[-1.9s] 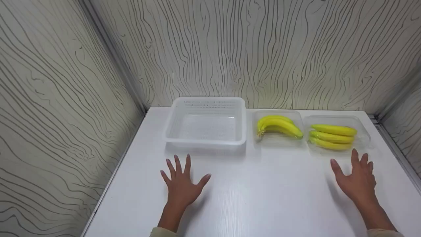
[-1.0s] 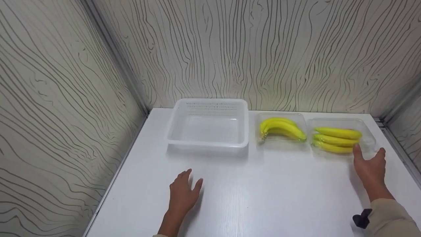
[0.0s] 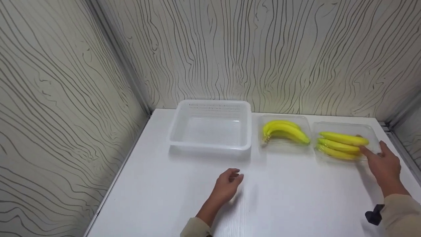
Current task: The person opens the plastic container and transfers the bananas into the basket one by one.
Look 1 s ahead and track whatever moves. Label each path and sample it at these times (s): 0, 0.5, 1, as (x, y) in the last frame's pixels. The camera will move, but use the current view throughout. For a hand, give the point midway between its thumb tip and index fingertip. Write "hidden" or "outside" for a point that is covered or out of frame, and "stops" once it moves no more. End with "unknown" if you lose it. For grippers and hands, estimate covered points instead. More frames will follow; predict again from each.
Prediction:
left hand: (246, 178) (272, 177) (273, 176)

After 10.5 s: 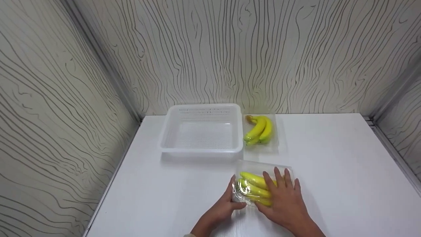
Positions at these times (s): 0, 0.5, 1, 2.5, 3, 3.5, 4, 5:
right hand: (264, 193) (265, 192) (265, 191) (270, 193) (276, 195) stops

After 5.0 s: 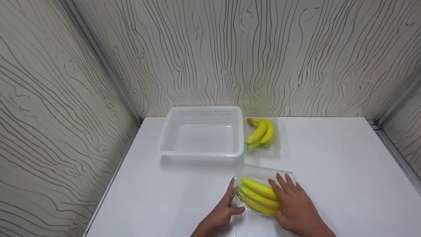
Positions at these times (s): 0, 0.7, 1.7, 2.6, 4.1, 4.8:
clear plastic clamshell container: (264, 191) (265, 191) (265, 191) (266, 190) (269, 184) (270, 186)
right hand: (279, 200) (279, 200) (280, 197) (282, 191) (307, 157) (303, 181)

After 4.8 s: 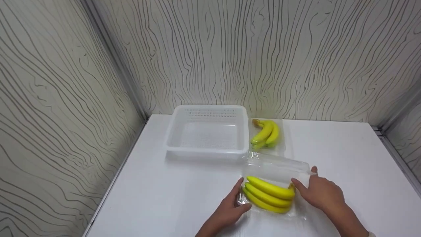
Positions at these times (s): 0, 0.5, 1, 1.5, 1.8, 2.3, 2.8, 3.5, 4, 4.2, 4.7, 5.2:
right hand: (307, 181) (304, 174) (298, 171) (295, 177) (287, 184) (276, 194) (273, 195) (271, 197) stops

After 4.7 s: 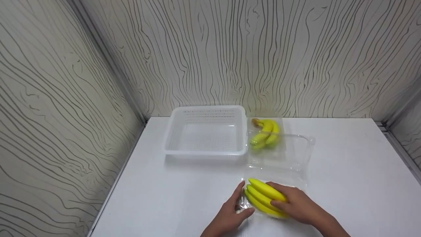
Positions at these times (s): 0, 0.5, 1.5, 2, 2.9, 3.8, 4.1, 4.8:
bunch of three yellow bananas: (266, 199) (266, 198) (267, 198) (267, 198) (271, 189) (258, 158) (236, 145) (230, 116)
right hand: (272, 199) (271, 199) (271, 199) (272, 199) (278, 190) (267, 162) (247, 147) (241, 119)

